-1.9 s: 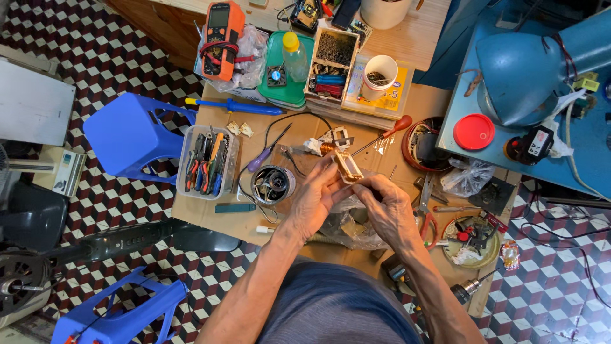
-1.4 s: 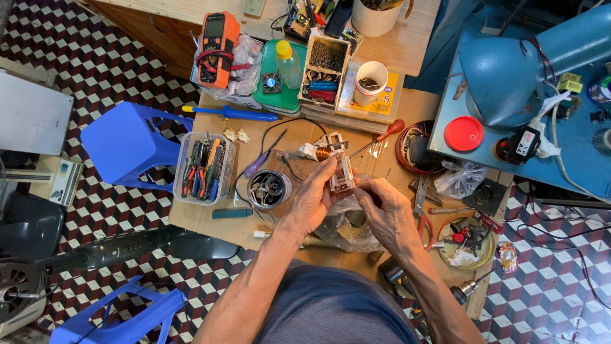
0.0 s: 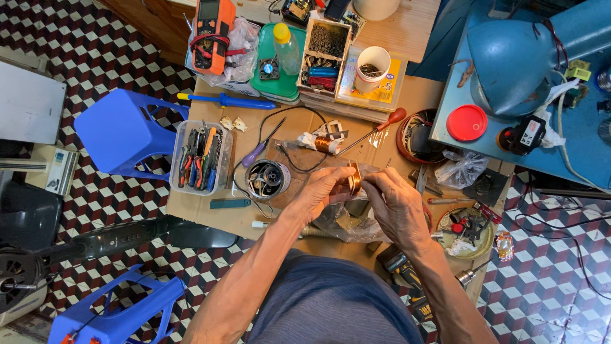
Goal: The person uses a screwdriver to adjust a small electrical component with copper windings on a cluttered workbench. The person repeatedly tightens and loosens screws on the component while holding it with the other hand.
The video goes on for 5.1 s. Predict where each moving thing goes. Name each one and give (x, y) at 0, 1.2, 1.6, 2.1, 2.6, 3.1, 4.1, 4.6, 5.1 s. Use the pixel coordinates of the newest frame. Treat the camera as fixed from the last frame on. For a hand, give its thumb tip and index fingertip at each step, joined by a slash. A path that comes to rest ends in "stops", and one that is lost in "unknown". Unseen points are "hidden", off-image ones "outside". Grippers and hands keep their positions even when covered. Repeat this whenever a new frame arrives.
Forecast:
small rectangular bobbin with copper windings: (353, 179) (353, 175) (339, 155) (351, 182) (355, 186) (359, 186) (350, 168) (355, 186) (360, 187)
thin copper wire: (364, 181) (362, 180) (352, 185) (362, 147) (362, 147) (366, 147) (357, 187) (363, 155) (365, 163)
left hand: (348, 168)/(354, 172) (343, 173)/(353, 162) (331, 153)/(334, 145) (349, 184)/(349, 164) (353, 190)/(355, 169) (355, 192)/(356, 168) (341, 162)/(345, 153) (355, 189)/(351, 167) (358, 195)/(357, 167)
right hand: (365, 187)/(367, 180) (363, 183)/(364, 182) (358, 193)/(355, 186) (366, 149)/(367, 144) (367, 150)/(367, 145) (371, 152)/(373, 147) (360, 196)/(360, 191) (368, 159)/(368, 155) (369, 166)/(369, 165)

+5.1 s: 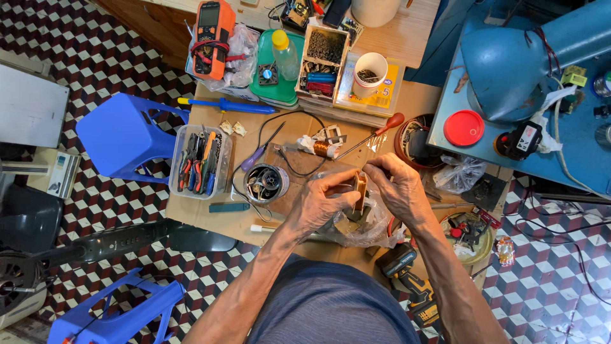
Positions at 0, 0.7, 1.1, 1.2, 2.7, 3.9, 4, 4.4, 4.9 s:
small rectangular bobbin with copper windings: (359, 191) (352, 171) (347, 165) (348, 165) (356, 177) (365, 154) (366, 154) (363, 156) (365, 179)
thin copper wire: (364, 167) (360, 185) (356, 186) (356, 186) (356, 202) (375, 178) (377, 177) (377, 178) (381, 152)
left hand: (357, 199)/(356, 171) (342, 167)/(347, 157) (339, 160)/(342, 155) (339, 160)/(344, 155) (344, 174)/(357, 161) (360, 146)/(363, 146) (360, 145)/(364, 146) (358, 146)/(363, 149) (363, 182)/(362, 160)
right hand: (368, 170)/(368, 169) (364, 188)/(360, 184) (362, 195)/(360, 191) (363, 194)/(361, 188) (356, 209)/(359, 204) (377, 184)/(379, 179) (380, 182)/(381, 179) (380, 186)/(381, 183) (384, 158)/(386, 155)

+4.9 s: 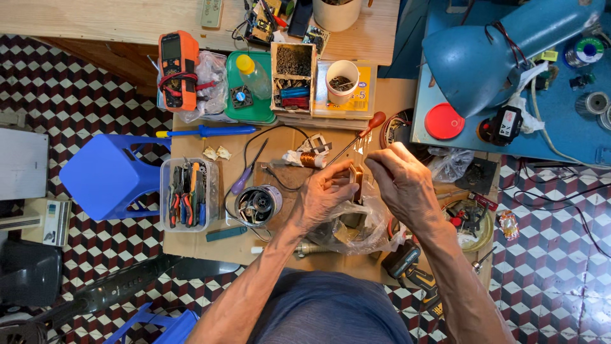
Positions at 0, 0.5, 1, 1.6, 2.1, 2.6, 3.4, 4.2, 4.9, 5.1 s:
small rectangular bobbin with copper windings: (356, 184) (360, 191) (361, 193) (348, 169) (347, 171) (352, 187) (348, 177) (342, 174) (354, 183) (350, 177)
thin copper wire: (366, 159) (370, 159) (367, 164) (354, 191) (354, 193) (364, 156) (357, 178) (357, 178) (358, 160) (358, 169)
left hand: (353, 189)/(350, 164) (356, 199)/(356, 171) (357, 200)/(359, 172) (338, 165)/(344, 159) (338, 168)/(343, 159) (350, 194)/(346, 167) (342, 174)/(347, 159) (342, 174)/(335, 156) (351, 187)/(351, 166) (342, 176)/(350, 161)
right hand: (370, 164)/(372, 160) (375, 163)/(377, 158) (372, 169)/(373, 165) (359, 198)/(357, 193) (359, 200)/(359, 194) (368, 160)/(369, 158) (359, 181)/(357, 179) (363, 183)/(362, 182) (363, 163)/(361, 162) (360, 175)/(358, 174)

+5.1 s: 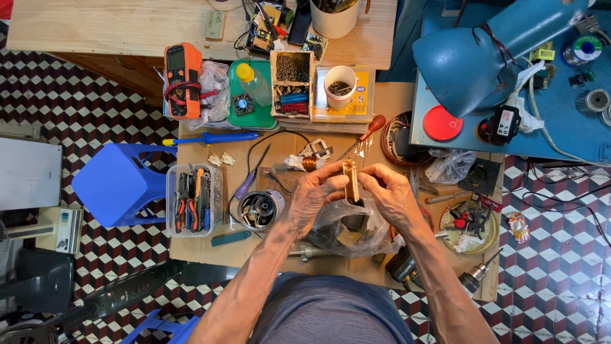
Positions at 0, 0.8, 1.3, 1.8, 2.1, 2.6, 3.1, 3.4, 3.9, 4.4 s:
small rectangular bobbin with copper windings: (351, 181) (348, 176) (354, 190) (340, 181) (327, 161) (350, 182) (355, 188) (348, 181) (331, 154) (335, 155)
thin copper wire: (360, 173) (361, 182) (363, 153) (379, 158) (375, 196) (360, 149) (363, 146) (355, 154) (349, 175) (346, 181)
left hand: (343, 179)/(351, 165) (346, 176)/(341, 159) (354, 194)/(349, 170) (332, 177)/(333, 169) (318, 157)/(321, 156) (347, 179)/(346, 164) (352, 191)/(348, 171) (343, 179)/(346, 164) (316, 152)/(326, 148) (322, 151)/(327, 145)
right hand: (362, 178)/(360, 177) (366, 189)/(367, 188) (367, 157)/(370, 154) (386, 161)/(389, 159) (377, 203)/(380, 201) (364, 154)/(370, 150) (365, 150)/(371, 148) (359, 155)/(361, 154) (355, 179)/(355, 176) (351, 188)/(351, 183)

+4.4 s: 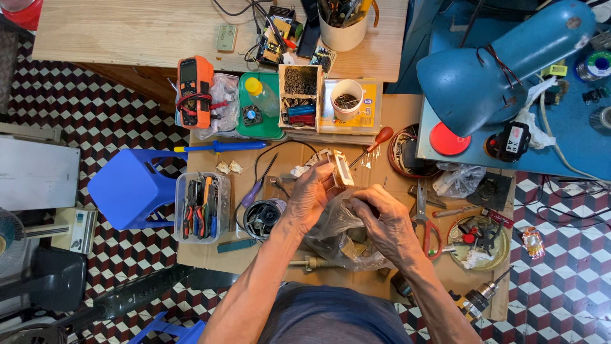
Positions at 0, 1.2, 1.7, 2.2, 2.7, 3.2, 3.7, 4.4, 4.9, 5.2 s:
small rectangular bobbin with copper windings: (340, 169) (355, 194) (354, 194) (334, 171) (348, 183) (352, 193) (348, 186) (342, 174) (349, 190) (350, 193)
thin copper wire: (350, 197) (364, 164) (362, 172) (350, 198) (357, 184) (358, 168) (358, 178) (355, 192) (357, 170) (354, 168)
left hand: (327, 166)/(333, 159) (353, 196)/(350, 176) (348, 192)/(352, 175) (321, 169)/(330, 167) (347, 185)/(342, 165) (350, 193)/(348, 175) (334, 183)/(347, 174) (331, 171)/(337, 166) (348, 194)/(344, 173) (347, 195)/(346, 175)
right hand: (355, 204)/(355, 199) (368, 167)/(371, 164) (365, 173)/(365, 172) (355, 206)/(353, 201) (360, 190)/(363, 189) (363, 171)/(364, 167) (360, 181)/(361, 180) (359, 198)/(358, 194) (362, 173)/(365, 168) (360, 171)/(361, 166)

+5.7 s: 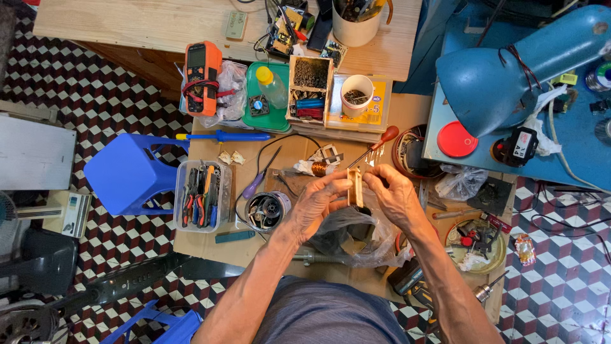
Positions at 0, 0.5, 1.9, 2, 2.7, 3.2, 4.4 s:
small rectangular bobbin with copper windings: (354, 187) (346, 174) (353, 195) (345, 188) (336, 170) (338, 171) (355, 193)
thin copper wire: (364, 175) (356, 190) (358, 165) (355, 168) (348, 193) (359, 189) (360, 163)
left hand: (344, 184)/(354, 175) (334, 168)/(339, 166) (348, 196)/(349, 179) (333, 188)/(343, 176) (320, 168)/(331, 164) (334, 171)/(333, 160) (351, 194)/(351, 175)
right hand: (368, 178)/(367, 177) (359, 195)/(357, 194) (362, 167)/(364, 166) (360, 170)/(361, 169) (352, 200)/(350, 196) (364, 194)/(364, 193) (365, 167)/(366, 163)

